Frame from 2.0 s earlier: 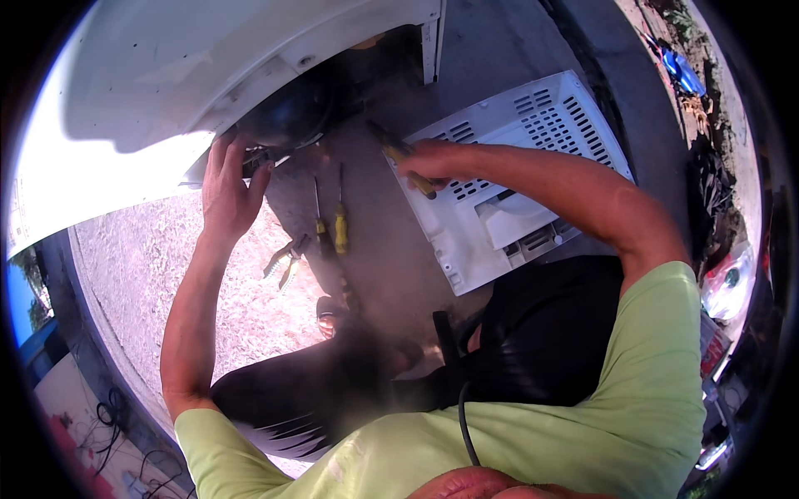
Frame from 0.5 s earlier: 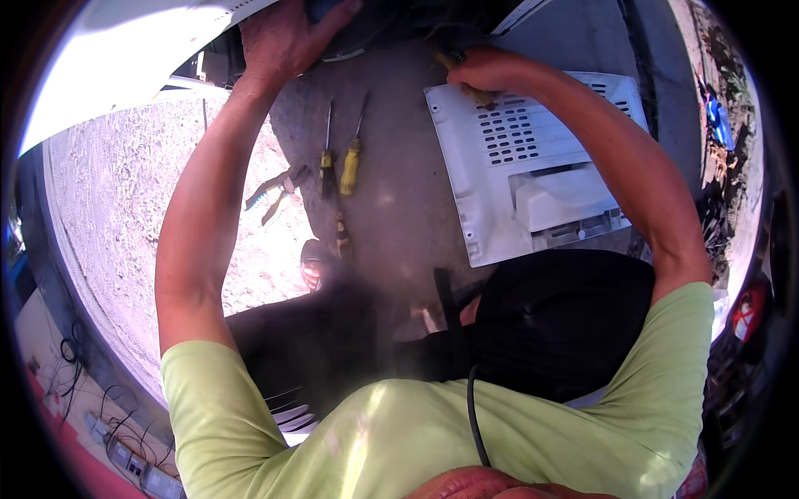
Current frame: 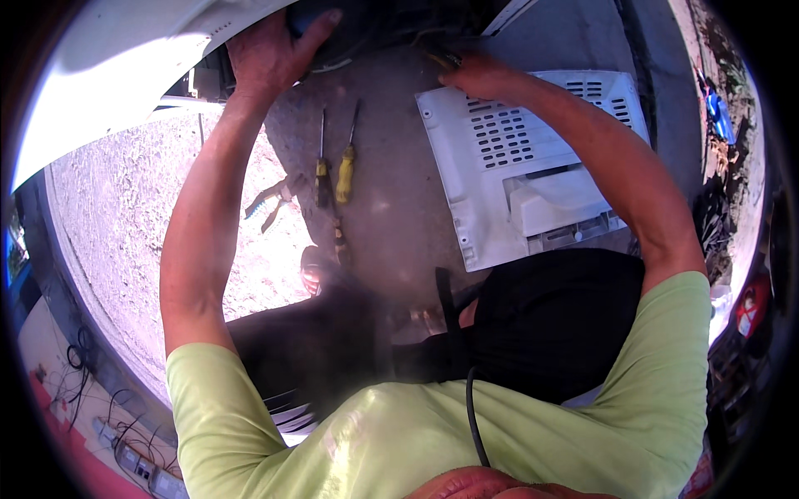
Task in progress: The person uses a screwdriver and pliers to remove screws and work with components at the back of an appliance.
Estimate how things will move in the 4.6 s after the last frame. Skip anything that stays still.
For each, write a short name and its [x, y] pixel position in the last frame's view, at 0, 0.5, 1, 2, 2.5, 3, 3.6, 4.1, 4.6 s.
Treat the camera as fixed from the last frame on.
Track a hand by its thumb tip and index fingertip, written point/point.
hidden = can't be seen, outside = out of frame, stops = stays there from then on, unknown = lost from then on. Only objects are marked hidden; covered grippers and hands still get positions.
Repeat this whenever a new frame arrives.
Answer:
yellow and black handled pliers: [442, 59] [448, 67] [448, 58] [447, 69] [440, 68] [426, 87] [434, 92] [441, 87] [432, 80]
left hand: [333, 14]/[283, 4] [337, 24]/outside [331, 22]/outside [330, 15]/outside [341, 4]/outside [336, 4]/outside [331, 7]/outside stops
right hand: [436, 78]/[439, 61] [444, 79]/[452, 67] [457, 73]/[443, 60] [443, 85]/[445, 69] [439, 90]/[449, 96] [413, 98]/[418, 104] [418, 101]/[422, 107] [427, 95]/[423, 98] [427, 97]/[434, 82]

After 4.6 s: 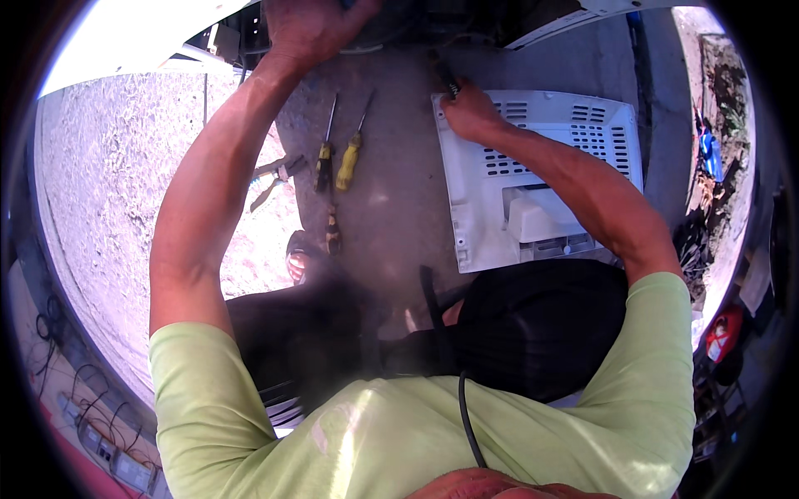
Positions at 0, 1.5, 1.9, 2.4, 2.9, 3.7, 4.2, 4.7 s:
yellow and black handled pliers: [448, 82] [442, 90] [449, 88] [460, 87] [465, 134] [447, 152] [437, 152] [455, 97]
left hand: outside [453, 62]/[450, 67] [453, 60]/[442, 65] [467, 55]/[452, 50] [413, 98]/[417, 94] [309, 114]/[305, 115] [302, 123]/[304, 120] [314, 97]/[305, 97]
right hand: [442, 98]/[449, 84] [421, 102]/[449, 84] [430, 104]/[435, 112] [442, 102]/[440, 101] [488, 169]/[484, 154] [456, 178]/[459, 177] [451, 180]/[453, 178] [444, 91]/[445, 98]

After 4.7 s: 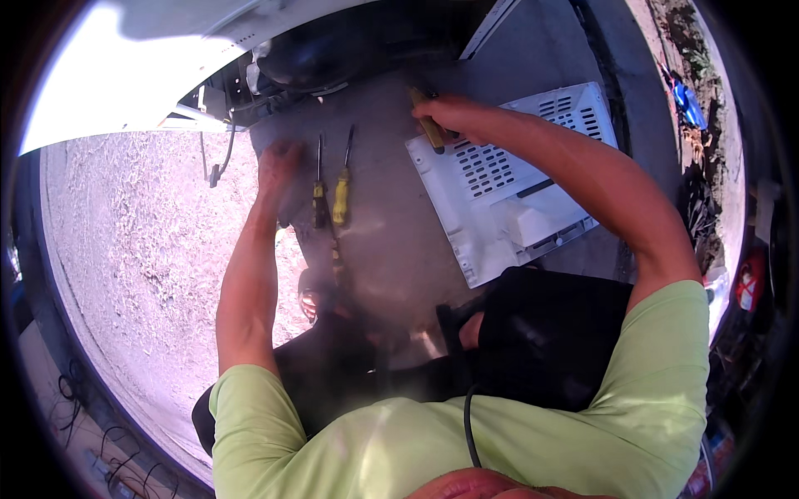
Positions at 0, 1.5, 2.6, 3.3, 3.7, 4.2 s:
yellow and black handled pliers: [426, 116] [404, 88] hidden [421, 75] [419, 72] [394, 76]
right hand: [413, 112]/[417, 119] [388, 90]/[393, 89] [413, 82]/[412, 70] [413, 79]/[423, 86] [417, 92]/[427, 103] [387, 88]/[386, 100]

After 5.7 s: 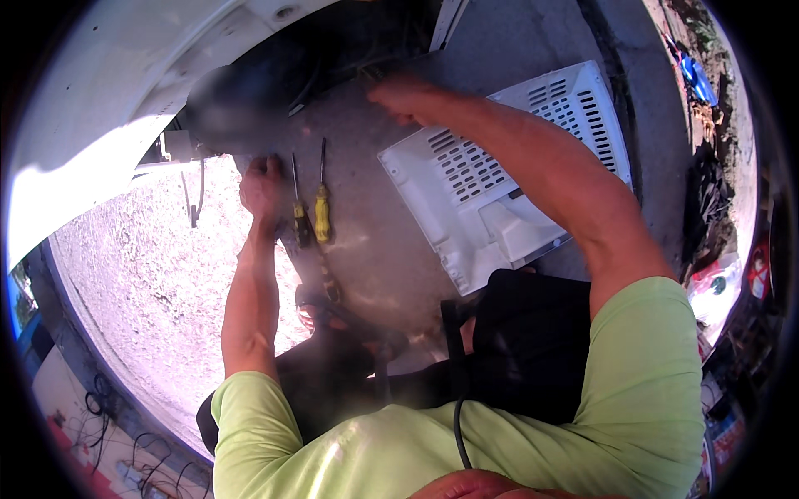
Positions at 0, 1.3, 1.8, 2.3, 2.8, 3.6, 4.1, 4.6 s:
right hand: [367, 94]/[371, 99] [362, 93]/[361, 94] [353, 93]/[364, 98] [371, 103]/[381, 100] [367, 100]/[378, 94] [377, 98]/[375, 84] [381, 101]/[373, 79] [380, 97]/[375, 73]

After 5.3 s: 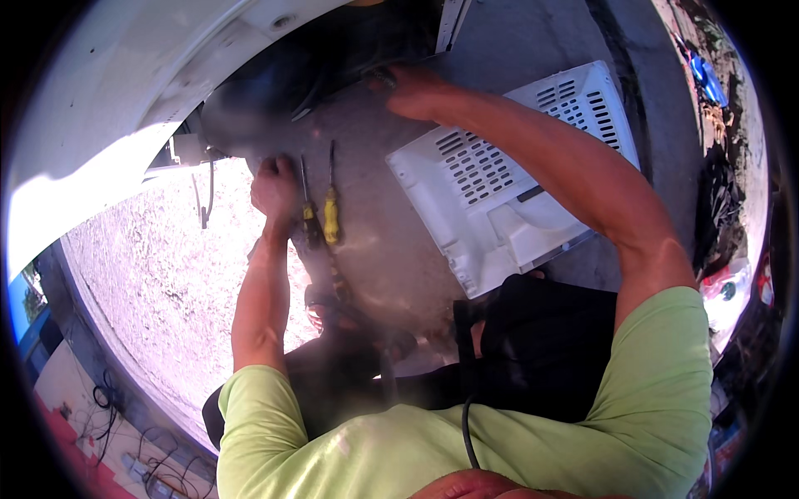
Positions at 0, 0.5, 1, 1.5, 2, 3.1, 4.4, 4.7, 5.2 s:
yellow and black handled pliers: [386, 79] [398, 70] [390, 72] [387, 78] [386, 79] [363, 93] [368, 90] stops
left hand: [281, 155]/[280, 166] [283, 167]/[281, 166] [152, 208]/[154, 190] [244, 141]/[252, 114] [293, 113]/[303, 83] stops
right hand: [387, 96]/[375, 79] [383, 82]/[397, 77] [390, 96]/[396, 92] [397, 103]/[401, 101] [394, 106]/[396, 106] [360, 104]/[360, 107] [370, 104]/[374, 108] stops

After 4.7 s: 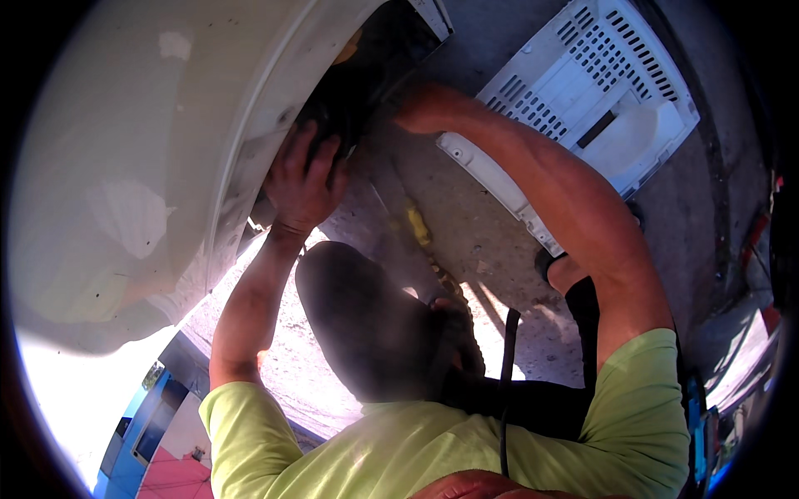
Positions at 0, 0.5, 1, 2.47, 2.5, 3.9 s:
right hand: [400, 116]/[405, 116] [400, 116]/[407, 118] [410, 117]/[413, 107] [398, 113]/[400, 110] [395, 110]/[396, 107] [389, 133]/[397, 121]

